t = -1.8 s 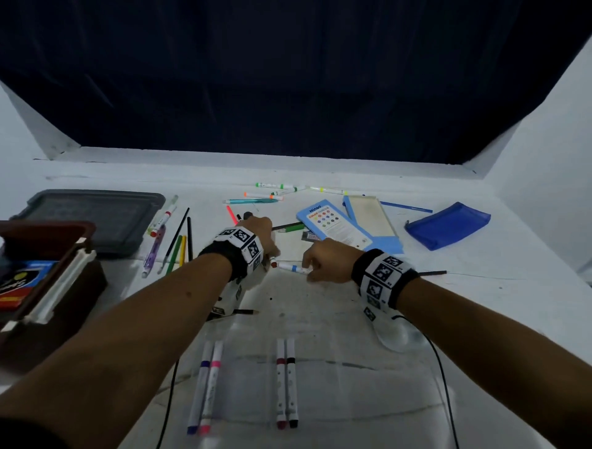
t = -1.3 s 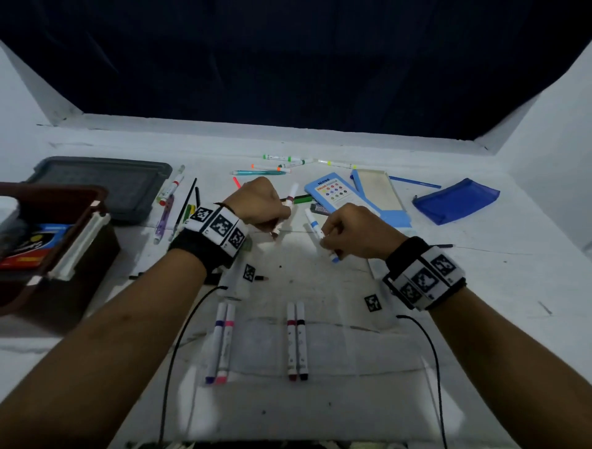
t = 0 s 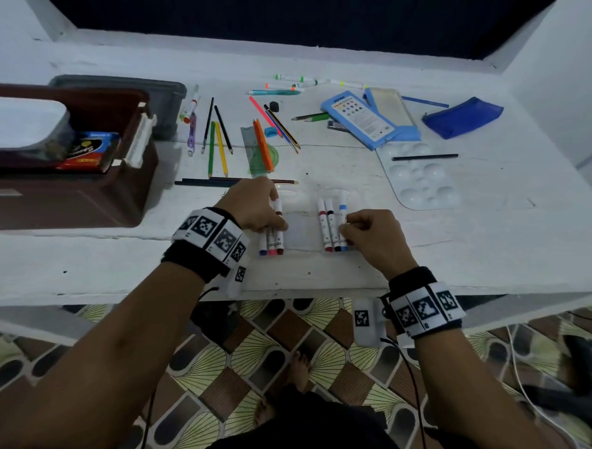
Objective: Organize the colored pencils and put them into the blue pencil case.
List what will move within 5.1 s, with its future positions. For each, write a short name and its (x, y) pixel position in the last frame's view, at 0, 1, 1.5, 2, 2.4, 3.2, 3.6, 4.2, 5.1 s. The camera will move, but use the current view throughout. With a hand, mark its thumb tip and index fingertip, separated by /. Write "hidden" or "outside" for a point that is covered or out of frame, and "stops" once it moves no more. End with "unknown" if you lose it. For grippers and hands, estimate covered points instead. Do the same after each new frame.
orange-capped white marker: (284, 88) (284, 88) (284, 88) (284, 88) (284, 88) (284, 88) (292, 92) (310, 56) (292, 176)
yellow-capped white marker: (350, 84) (350, 84) (350, 84) (350, 84) (350, 84) (350, 84) (342, 85) (356, 31) (363, 179)
left hand: (289, 227)/(277, 200) (291, 228)/(277, 202) (291, 230)/(277, 205) (292, 181)/(279, 184) (297, 127)/(289, 130) (283, 82)/(287, 81) (279, 81)/(286, 85) (298, 68)/(299, 65) (298, 185)/(293, 166)
right hand: (342, 225)/(342, 220) (339, 228)/(344, 221) (341, 229)/(344, 222) (348, 179)/(353, 181) (362, 124)/(366, 126) (357, 81)/(361, 82) (358, 87)/(355, 83) (359, 47)/(360, 45) (362, 188)/(362, 182)

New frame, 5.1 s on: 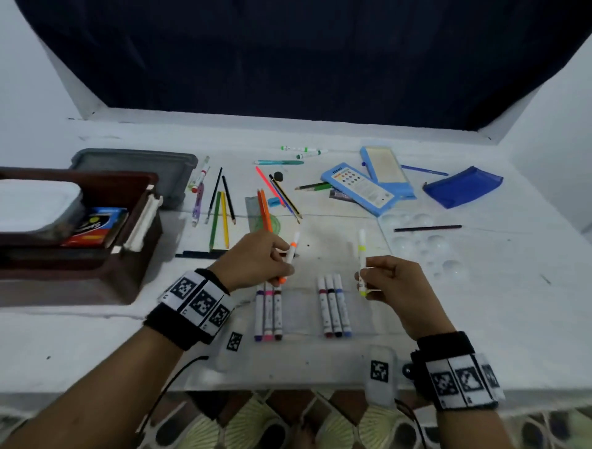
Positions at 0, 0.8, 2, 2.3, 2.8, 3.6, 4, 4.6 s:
orange-capped white marker: (290, 256) (285, 316) (286, 318) (287, 318) (286, 318) (285, 324) stops
yellow-capped white marker: (363, 263) (357, 303) (356, 304) (356, 303) (356, 304) (349, 307) stops
left hand: (295, 269)/(292, 246) (286, 314)/(280, 299) (290, 330)/(287, 296) (291, 330)/(288, 296) (284, 359)/(279, 303) (325, 335)/(309, 288) (324, 336)/(311, 288) (324, 332)/(312, 285)
right hand: (361, 273)/(361, 266) (358, 316)/(364, 319) (355, 314)/(356, 307) (355, 314)/(356, 308) (354, 314)/(358, 306) (347, 312)/(354, 302) (348, 312)/(355, 314) (348, 293)/(342, 278)

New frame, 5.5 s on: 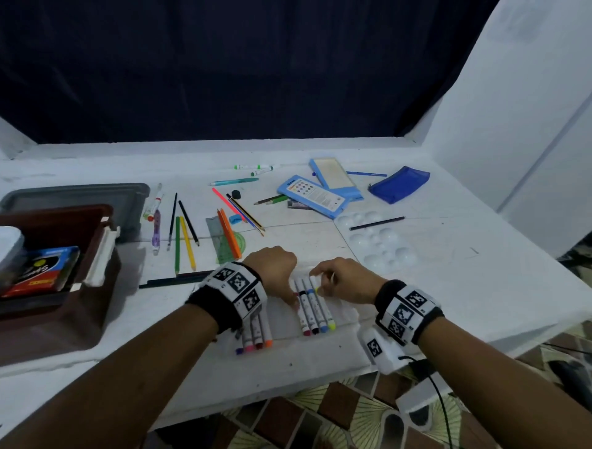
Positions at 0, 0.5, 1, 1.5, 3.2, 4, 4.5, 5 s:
blue box with cream window: (335, 178) (335, 178) (340, 176) (340, 177) (363, 203) stops
left hand: (303, 305)/(287, 275) (310, 231)/(305, 215) (310, 231)/(302, 190) (304, 230)/(298, 193) (295, 207)/(285, 200) (293, 197)/(287, 184) (257, 164)/(253, 163) (264, 166)/(261, 167)
right hand: (318, 289)/(311, 275) (338, 233)/(334, 232) (346, 183)/(347, 175) (358, 184)/(350, 180) (319, 173)/(317, 172) (329, 170)/(321, 157) (318, 167)/(320, 170) (322, 169)/(323, 175)

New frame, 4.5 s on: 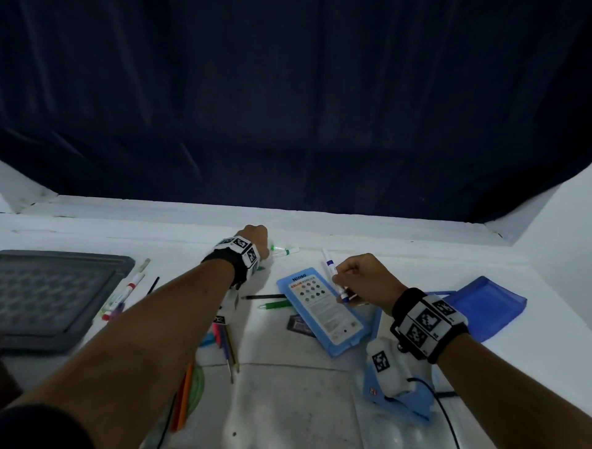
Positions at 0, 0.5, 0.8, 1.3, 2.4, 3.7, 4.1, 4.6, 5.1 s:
dark-green-capped white marker: (282, 253) (284, 247) (278, 258) (236, 392) outside outside outside outside outside
dark-blue-capped white marker: (335, 275) (341, 280) (338, 296) (318, 401) outside outside outside outside outside
left hand: (264, 251)/(262, 247) (272, 254)/(270, 253) (270, 277)/(269, 278) (224, 439)/(229, 411) outside outside outside outside outside
right hand: (337, 279)/(339, 285) (342, 285)/(342, 292) (344, 301)/(339, 312) (318, 414)/(316, 423) outside outside outside outside outside

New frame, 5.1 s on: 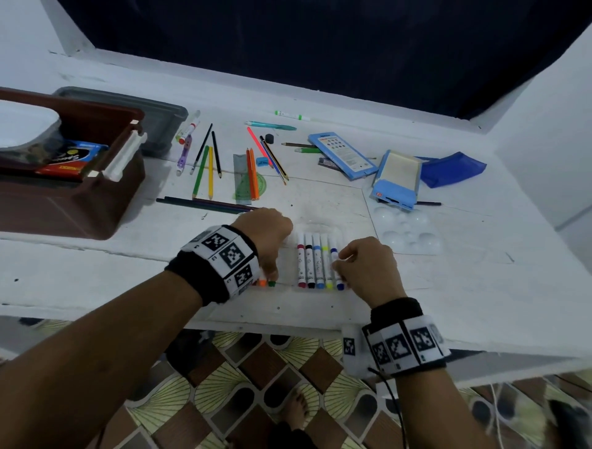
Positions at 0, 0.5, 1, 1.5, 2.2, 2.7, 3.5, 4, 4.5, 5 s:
dark-green-capped white marker: (272, 280) (271, 281) (273, 281) (274, 282) (275, 266) stops
light-green-capped white marker: (292, 115) (292, 115) (292, 115) (292, 115) (292, 115) (290, 111) (271, 103) (270, 128) (297, 147) (342, 255)
red-capped white marker: (189, 131) (189, 131) (189, 131) (189, 131) (189, 131) (189, 131) hidden hidden (257, 133) (275, 242)
left hand: (276, 279)/(280, 239) (276, 283)/(276, 242) (277, 282)/(275, 243) (281, 280)/(285, 238) (248, 136)/(246, 141) (249, 149)/(240, 131) (227, 122)/(224, 120) (204, 126)/(194, 116) (257, 130)/(266, 108) (278, 238)/(280, 217)
right hand: (335, 260)/(340, 260) (340, 268)/(339, 268) (339, 269)/(340, 273) (338, 267)/(343, 275) (304, 124)/(308, 130) (306, 114)/(306, 116) (279, 105)/(275, 107) (267, 112)/(262, 111) (294, 138)/(293, 118) (340, 247)/(343, 225)

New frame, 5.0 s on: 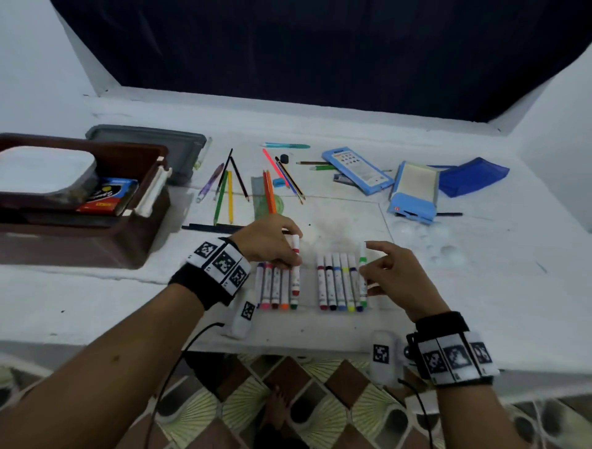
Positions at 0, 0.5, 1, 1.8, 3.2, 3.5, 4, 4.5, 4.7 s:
light-green-capped white marker: (364, 275) (381, 307) (384, 310) (373, 303) (376, 319) (381, 324) (381, 324) hidden hidden
red-capped white marker: (296, 265) (305, 284) (304, 286) (305, 289) (309, 284) (309, 284) hidden hidden hidden
clear plastic marker case: (312, 278) (312, 278) (312, 278) (312, 278) (312, 278) (318, 273) (334, 281) stops
left hand: (298, 261)/(299, 240) (315, 281)/(305, 252) (310, 280)/(305, 251) (308, 280)/(302, 251) (270, 251)/(269, 238) (257, 277)/(247, 279) (323, 244)/(321, 223) (367, 286)/(366, 254) (367, 284)/(361, 249)
right hand: (360, 267)/(363, 244) (371, 289)/(375, 264) (370, 290)/(373, 266) (364, 281)/(370, 280) (367, 288)/(379, 293) (374, 277)/(383, 275) (365, 293)/(378, 305) (410, 301)/(415, 306) (411, 294)/(411, 302)

